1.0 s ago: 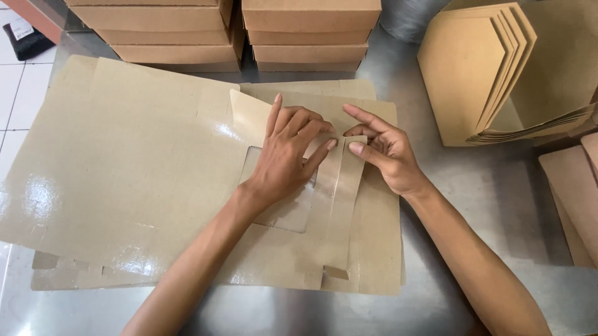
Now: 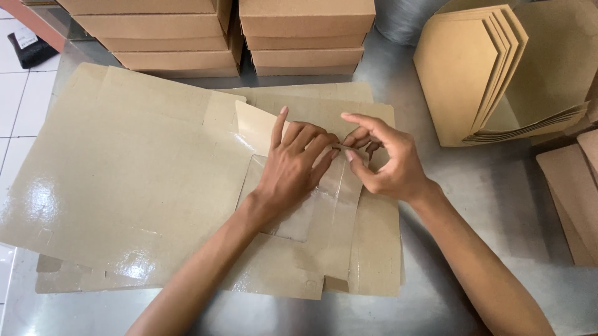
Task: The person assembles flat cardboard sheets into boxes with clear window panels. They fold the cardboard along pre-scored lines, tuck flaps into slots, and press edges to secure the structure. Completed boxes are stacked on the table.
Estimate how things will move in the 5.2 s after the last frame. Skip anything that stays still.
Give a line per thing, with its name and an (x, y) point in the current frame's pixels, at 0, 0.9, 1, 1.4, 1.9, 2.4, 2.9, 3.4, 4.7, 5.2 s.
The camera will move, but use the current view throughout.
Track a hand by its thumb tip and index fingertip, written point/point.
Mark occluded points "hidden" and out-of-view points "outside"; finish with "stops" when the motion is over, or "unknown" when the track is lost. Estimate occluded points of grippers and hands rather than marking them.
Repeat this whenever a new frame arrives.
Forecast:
left hand: (337, 150)/(337, 143) (335, 145)/(333, 143) (337, 146)/(333, 144) (338, 147)/(333, 148) (326, 144)/(326, 126) (342, 180)/(338, 143) (338, 185)/(343, 169) (337, 188)/(340, 173) (358, 205)/(351, 176) (356, 203)/(351, 176)
right hand: (352, 151)/(346, 115) (350, 153)/(346, 121) (350, 154)/(346, 123) (355, 149)/(350, 120) (356, 148)/(352, 117) (357, 151)/(345, 142) (359, 151)/(361, 146) (357, 160)/(363, 151) stops

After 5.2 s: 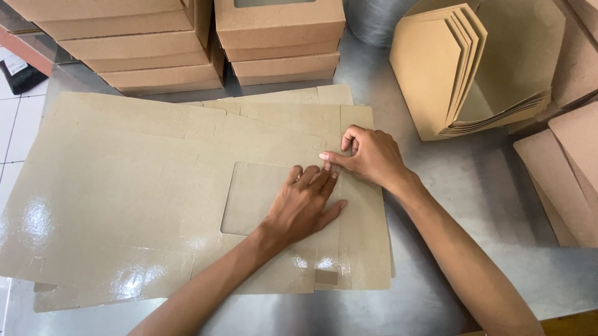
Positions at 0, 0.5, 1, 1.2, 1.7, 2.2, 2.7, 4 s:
right hand: (327, 157)/(345, 151) (342, 159)/(348, 149) (329, 158)/(344, 152) (338, 161)/(345, 152) (345, 160)/(343, 152) (333, 155)/(340, 151) (347, 158)/(344, 148) (349, 171)/(350, 158)

